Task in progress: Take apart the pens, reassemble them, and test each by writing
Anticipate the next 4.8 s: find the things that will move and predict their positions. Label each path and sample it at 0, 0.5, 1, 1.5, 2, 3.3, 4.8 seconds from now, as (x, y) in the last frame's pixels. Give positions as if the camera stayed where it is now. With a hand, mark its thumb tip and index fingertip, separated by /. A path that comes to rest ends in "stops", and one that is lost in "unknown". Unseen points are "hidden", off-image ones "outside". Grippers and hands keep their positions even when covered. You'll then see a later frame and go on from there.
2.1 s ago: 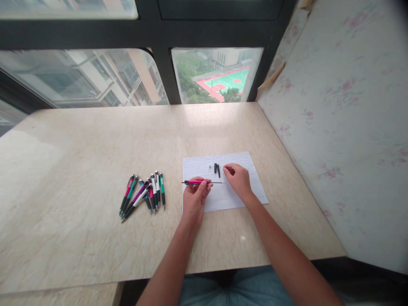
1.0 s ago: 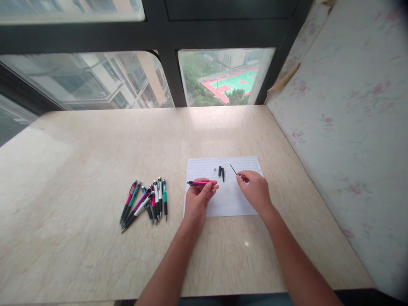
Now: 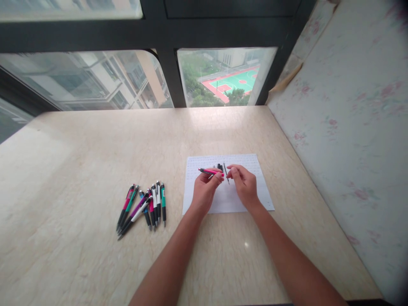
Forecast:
pink pen barrel: (211, 173) (213, 176) (213, 177) (211, 176) (213, 176) (216, 172) (233, 168)
left hand: (221, 174)/(220, 173) (217, 177)/(215, 175) (219, 179)/(217, 179) (216, 178)/(215, 177) (218, 177)/(215, 177) (219, 180)/(218, 177) (227, 187)/(226, 198)
right hand: (233, 169)/(227, 170) (228, 179)/(224, 179) (227, 178)/(223, 182) (235, 180)/(233, 185) (240, 175)/(229, 172) (218, 183)/(216, 176) (228, 189)/(232, 204)

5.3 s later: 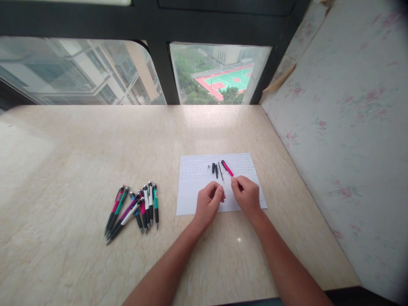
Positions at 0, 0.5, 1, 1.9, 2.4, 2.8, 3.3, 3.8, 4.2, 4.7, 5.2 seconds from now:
pink pen barrel: (228, 168) (226, 162) (205, 176) (204, 175) (207, 176) (207, 175) (204, 174) (207, 176) (208, 177) (202, 174) (203, 174)
left hand: (222, 188)/(222, 197) (219, 184)/(220, 183) (207, 175)/(206, 173) (206, 175)/(205, 172) (209, 176)/(207, 173) (209, 176)/(208, 173) (205, 174)/(204, 172) (208, 176)/(207, 175) (209, 177)/(208, 176) (203, 174)/(202, 175) (199, 174)/(202, 172)
right hand: (233, 180)/(235, 191) (231, 169)/(230, 171) (211, 182)/(208, 180) (225, 175)/(221, 174) (226, 174)/(225, 176) (226, 174)/(223, 172) (222, 179)/(218, 178) (220, 181)/(217, 181) (221, 180)/(219, 181) (224, 180)/(228, 180) (227, 178)/(228, 179)

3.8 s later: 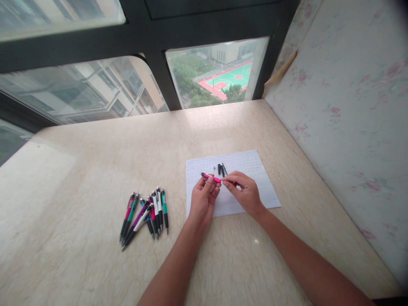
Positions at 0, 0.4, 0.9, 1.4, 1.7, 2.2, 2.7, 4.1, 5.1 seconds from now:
pink pen barrel: (212, 178) (213, 179) (206, 177) (207, 177) (207, 177) (191, 174) (199, 175) (204, 175) (203, 175)
thin ink refill: (225, 169) (225, 169) (225, 169) (229, 172) (228, 168) (219, 175) (219, 177) (221, 173) (220, 171)
left hand: (213, 178)/(213, 177) (214, 179)/(213, 178) (208, 176)/(207, 177) (204, 177)/(207, 174) (204, 176)/(208, 173) (193, 173)/(193, 174) (203, 175)/(202, 174) stops
right hand: (225, 182)/(222, 182) (227, 182)/(225, 182) (231, 181)/(235, 181) (234, 178)/(236, 180) (237, 175)/(237, 178) (234, 177)/(231, 179) (233, 178)/(229, 179) (231, 173)/(224, 167) (238, 170)/(240, 169)

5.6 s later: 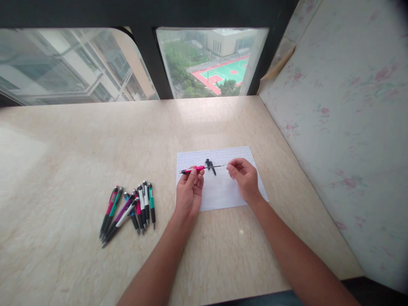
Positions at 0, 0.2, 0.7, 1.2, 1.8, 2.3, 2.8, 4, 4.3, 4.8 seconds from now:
pink pen barrel: (193, 170) (193, 170) (195, 170) (197, 170) (198, 171) (196, 171) (193, 170) (195, 171) (198, 172) (203, 174)
slim black pen front section: (213, 168) (213, 168) (213, 168) (213, 168) (213, 168) (213, 168) (214, 168) (219, 169) (216, 170) (222, 173)
left hand: (196, 170)/(195, 168) (195, 170)/(194, 168) (198, 171)/(197, 169) (200, 171)/(198, 170) (201, 172)/(200, 170) (200, 171)/(198, 169) (196, 170)/(194, 168) (200, 172)/(199, 169) (202, 172)/(201, 170) (207, 174)/(206, 171)
right hand: (228, 167)/(231, 166) (230, 167)/(232, 166) (228, 168)/(231, 167) (231, 168)/(233, 167) (228, 170)/(230, 169) (225, 172)/(226, 168) (213, 174)/(217, 172) (228, 169)/(226, 168) (224, 171)/(223, 169) (230, 166)/(228, 178)

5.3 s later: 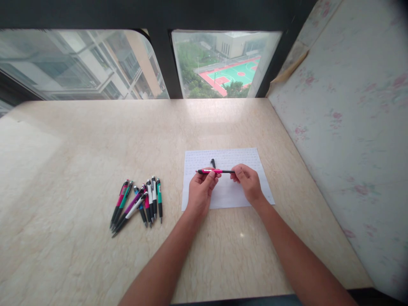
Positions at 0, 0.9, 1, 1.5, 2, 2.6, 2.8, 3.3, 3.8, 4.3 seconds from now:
pink pen barrel: (210, 172) (209, 171) (208, 171) (209, 171) (209, 172) (199, 168) (193, 167) (193, 168) (196, 167) (204, 170)
slim black pen front section: (228, 172) (224, 172) (224, 172) (226, 173) (226, 174) (219, 168) (212, 164) (211, 165) (215, 166) hidden
black rubber grip sleeve: (213, 163) (213, 163) (213, 163) (213, 163) (213, 163) (213, 163) (213, 163) (223, 162) (228, 165) (221, 169)
left hand: (214, 172)/(213, 169) (213, 172)/(212, 170) (212, 171)/(211, 170) (214, 171)/(212, 170) (215, 172)/(213, 170) (203, 168)/(201, 167) (197, 166)/(196, 165) (197, 166)/(196, 166) (201, 167)/(200, 166) (208, 170)/(206, 167)
right hand: (235, 168)/(232, 176) (232, 171)/(231, 177) (230, 172)/(231, 178) (232, 171)/(234, 181) (232, 171)/(234, 181) (235, 163)/(233, 170) (216, 170)/(220, 167) (225, 167)/(228, 166) (235, 166)/(233, 165) (224, 173)/(224, 166)

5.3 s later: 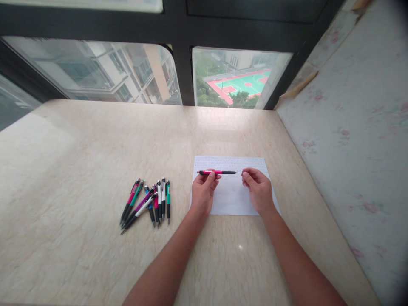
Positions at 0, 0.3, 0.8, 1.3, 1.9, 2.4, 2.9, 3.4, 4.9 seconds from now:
pink pen barrel: (210, 173) (211, 172) (214, 174) (216, 175) (216, 174) (217, 173) (215, 174) (216, 174) (227, 180)
black rubber grip sleeve: (228, 173) (228, 173) (231, 175) (235, 177) (233, 177) (234, 176) (232, 178) (232, 179) (241, 190)
small silver pen tip: (242, 173) (241, 175) (239, 176) (242, 178) (240, 177) (241, 178) (240, 180) (240, 182) hidden
left hand: (214, 173)/(212, 172) (216, 173)/(213, 171) (218, 175)/(216, 172) (221, 176)/(219, 173) (221, 175)/(219, 174) (222, 175)/(219, 173) (221, 175)/(218, 174) (219, 175)/(219, 174) (231, 184)/(226, 183)
right hand: (244, 175)/(243, 172) (243, 176)/(242, 173) (241, 177)/(240, 175) (244, 175)/(241, 184) (242, 179)/(241, 179) (244, 178)/(242, 177) (242, 180)/(240, 184) (244, 180)/(241, 190) (231, 188)/(230, 184)

